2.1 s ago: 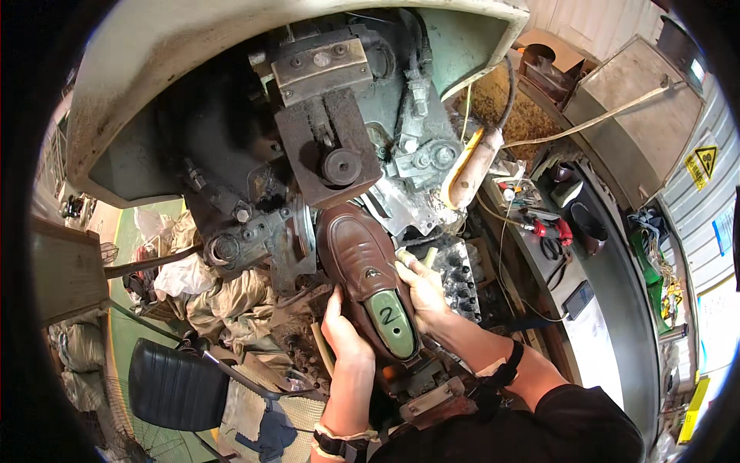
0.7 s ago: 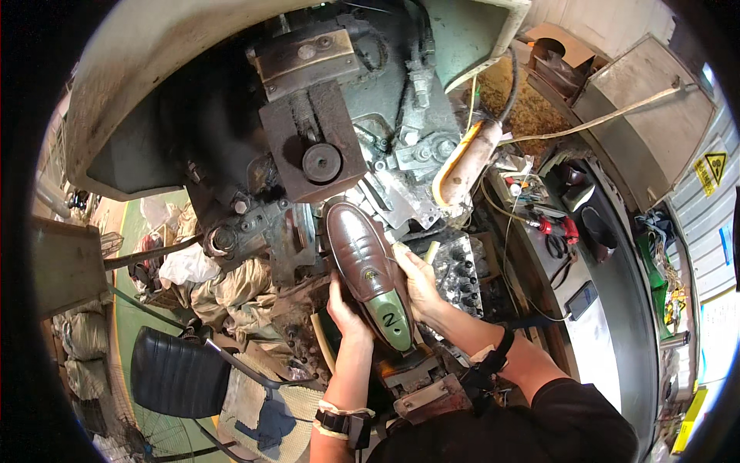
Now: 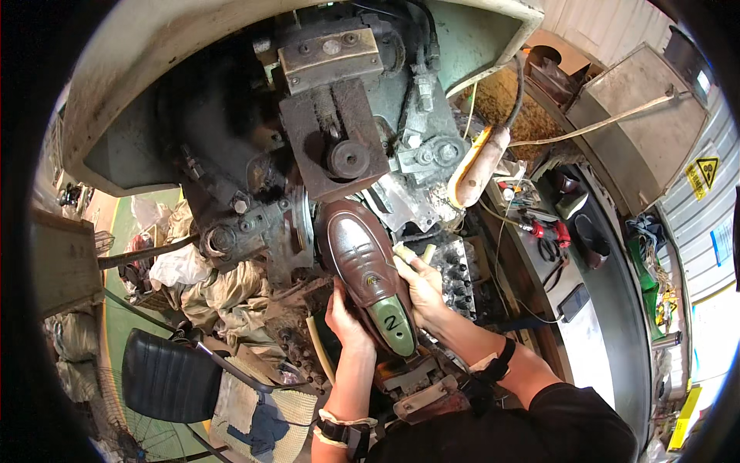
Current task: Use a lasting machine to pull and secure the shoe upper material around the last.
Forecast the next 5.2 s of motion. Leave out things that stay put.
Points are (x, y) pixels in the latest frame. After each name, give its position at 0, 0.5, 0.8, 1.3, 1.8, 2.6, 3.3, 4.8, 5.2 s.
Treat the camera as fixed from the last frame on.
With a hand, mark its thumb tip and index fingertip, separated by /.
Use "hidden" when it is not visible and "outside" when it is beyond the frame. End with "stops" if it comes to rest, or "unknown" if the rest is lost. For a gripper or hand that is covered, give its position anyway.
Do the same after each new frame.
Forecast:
brown loafer on green last: hidden hidden hidden hidden hidden hidden (358, 455) (645, 357) (645, 346)
left hand: (333, 282)/(347, 272) (332, 277)/(347, 273) (331, 275)/(345, 280) (325, 275)/(343, 264) (331, 280)/(354, 264) (374, 350)/(365, 340) (236, 392)/(245, 350) (577, 321)/(581, 326) (591, 296)/(588, 301)
right hand: (396, 259)/(398, 248) (394, 258)/(395, 248) (392, 252)/(396, 240) (393, 247)/(387, 244) (402, 260)/(372, 262) (464, 275)/(458, 266) (415, 450)/(396, 404) (612, 382)/(643, 357) (630, 356)/(635, 339)

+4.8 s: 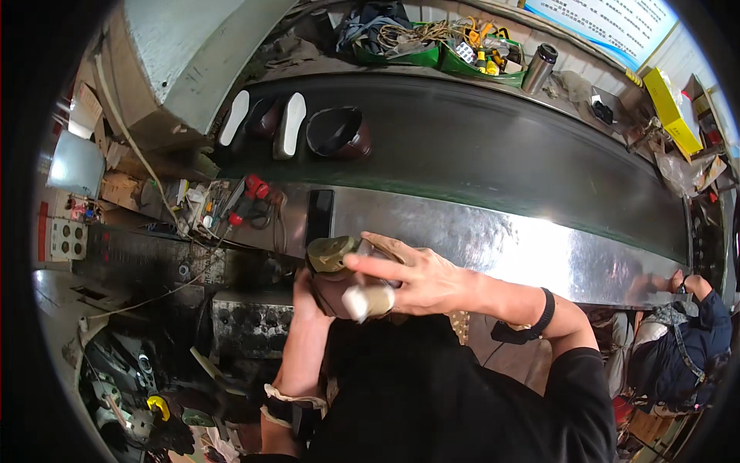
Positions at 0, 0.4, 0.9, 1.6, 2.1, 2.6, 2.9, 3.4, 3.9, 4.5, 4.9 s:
brown loafer on green last marked 2: hidden hidden hidden hidden hidden (299, 273) (377, 231) (585, 179) stops
brown loafer on green last: (345, 278) (352, 244) (422, 235) (620, 200) stops
brown leather shoe upper: (339, 133) (339, 133) (339, 133) (339, 133) (339, 133) (339, 133) (339, 133) (339, 133) (424, 205) (452, 220) (473, 217)
green shoe last with white insole: (290, 125) (290, 125) (290, 125) (290, 125) (290, 125) (290, 125) (290, 125) (290, 125) (290, 125) (351, 147) (410, 226)
left hand: (311, 259)/(331, 247) (308, 209)/(321, 210) (366, 222)/(379, 230) (197, 350)/(196, 349) (204, 355)/(206, 352) (257, 309)/(272, 295) (326, 262)/(341, 263) (358, 211)/(359, 206) (392, 152)/(393, 137) (337, 174)/(350, 151) (427, 282)/(439, 278)
right hand: (385, 309)/(354, 270) (363, 262)/(386, 198) (460, 231)/(457, 232) (446, 180)/(449, 172) (384, 237)/(382, 212) (332, 262)/(328, 206) (423, 194)/(428, 172) (531, 183)/(545, 171) (464, 211)/(469, 210) (480, 246)/(478, 237) (507, 255)/(489, 245)

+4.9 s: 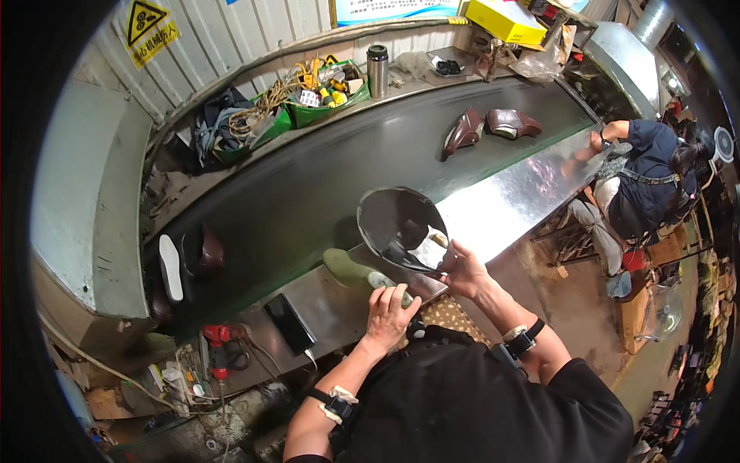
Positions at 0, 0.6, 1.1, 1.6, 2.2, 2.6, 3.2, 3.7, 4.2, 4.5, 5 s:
brown leather shoe upper: (405, 231) (367, 282) (384, 293) (387, 295) (337, 431) outside outside stops
green shoe last with white insole: (364, 278) (398, 303) (415, 307) (423, 309) (391, 446) outside outside stops
left hand: (410, 309)/(418, 299) (324, 255)/(329, 261) (340, 273)/(337, 280) (353, 272)/(341, 277) (280, 424)/(276, 426) outside outside outside outside outside outside
right hand: (454, 240)/(434, 244) (415, 325)/(404, 313) (428, 330)/(420, 291) (431, 330)/(420, 289) (335, 411)/(320, 394) outside outside outside outside outside outside

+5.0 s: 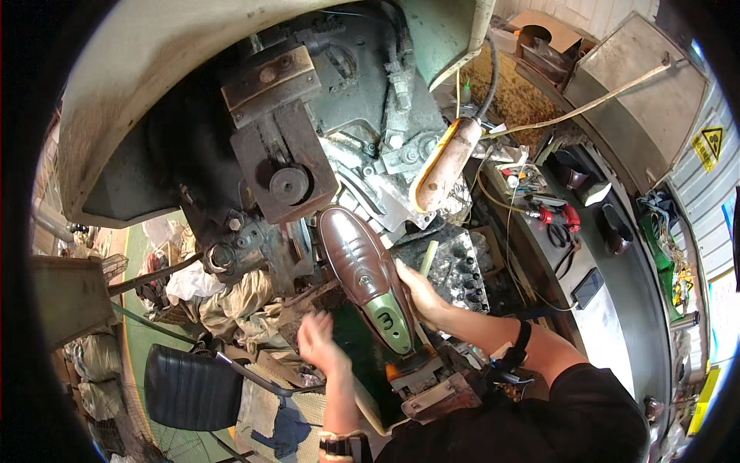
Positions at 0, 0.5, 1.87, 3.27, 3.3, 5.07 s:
brown leather shoe upper: (615, 228) (615, 228) (615, 228) (610, 318) (609, 319) (591, 339)
green shoe last with white insole: (597, 193) (597, 193) (597, 193) (607, 215) (609, 219) (612, 362)
left hand: (308, 322)/(310, 316) (345, 388)/(342, 383) (605, 356)/(611, 345) (586, 232)/(587, 205) (585, 237)/(586, 209) (612, 308)/(604, 308)
right hand: (398, 259)/(377, 264) (401, 265)/(376, 271) (560, 329)/(569, 320) (612, 351)/(608, 371) (612, 347)/(608, 367) (582, 375)/(599, 365)

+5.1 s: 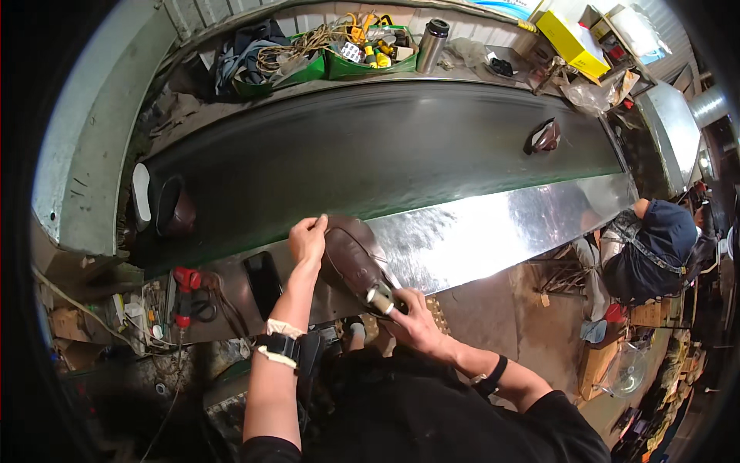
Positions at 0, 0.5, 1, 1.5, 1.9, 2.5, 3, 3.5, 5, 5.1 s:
brown leather shoe upper: (356, 260) (378, 276) (374, 297) (307, 430) outside outside outside outside outside outside
green shoe last with white insole: (385, 301) (403, 305) (410, 322) (367, 448) outside outside outside outside outside outside
left hand: (323, 216)/(321, 224) (342, 239)/(324, 246) (335, 258)/(323, 262) (260, 371)/(254, 371) outside outside outside outside outside outside
right hand: (387, 325)/(385, 302) (402, 332)/(408, 289) (410, 337)/(409, 288) (327, 370)/(314, 351) outside outside outside outside (230, 430)/(234, 413) (232, 425)/(238, 408)

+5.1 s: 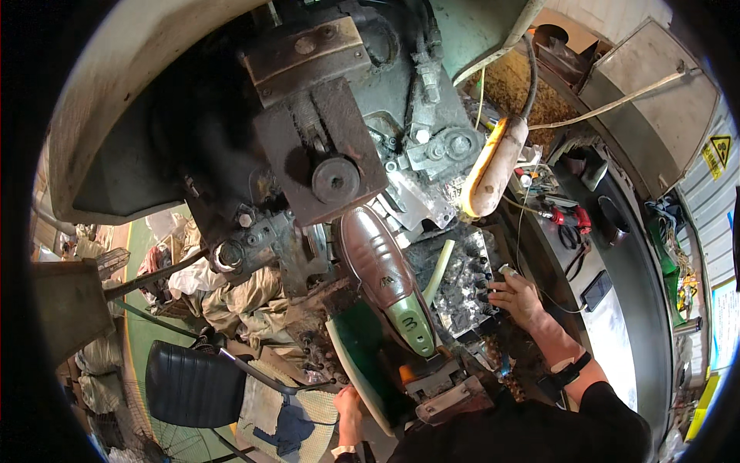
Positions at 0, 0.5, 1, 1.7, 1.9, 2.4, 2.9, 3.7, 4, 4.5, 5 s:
brown leather shoe upper: hidden hidden hidden (388, 384) (329, 432) (463, 352) (578, 329) (663, 394) stops
green shoe last with white insole: hidden hidden hidden hidden (366, 437) (525, 424) (617, 384) hidden hidden hidden hidden
brown leather shoe upper: (612, 220) (612, 220) (612, 220) (612, 220) (612, 220) (612, 220) (612, 220) (612, 220) (635, 244) (648, 316) (649, 332)
green shoe last with white insole: (595, 175) (595, 175) (595, 175) (595, 175) (595, 175) (595, 175) (595, 175) (595, 175) (595, 175) (626, 195) (632, 236)
left hand: (352, 387)/(350, 383) (310, 361)/(307, 355) (376, 343)/(365, 336) (395, 389)/(382, 371) (283, 411)/(281, 390) (502, 378)/(474, 326) (608, 302)/(599, 288) (568, 305)/(567, 292) (616, 267)/(620, 252) (606, 222)/(608, 202) (598, 246)/(608, 229)
right hand: (511, 271)/(503, 273) (520, 274)/(512, 275) (487, 261)/(501, 249) (493, 252)/(500, 232) (459, 373)/(450, 333) (485, 415)/(528, 369) (593, 394)/(631, 365) (624, 354)/(629, 346) (579, 376)/(594, 358) (634, 365)/(623, 358) (628, 375)/(618, 368)

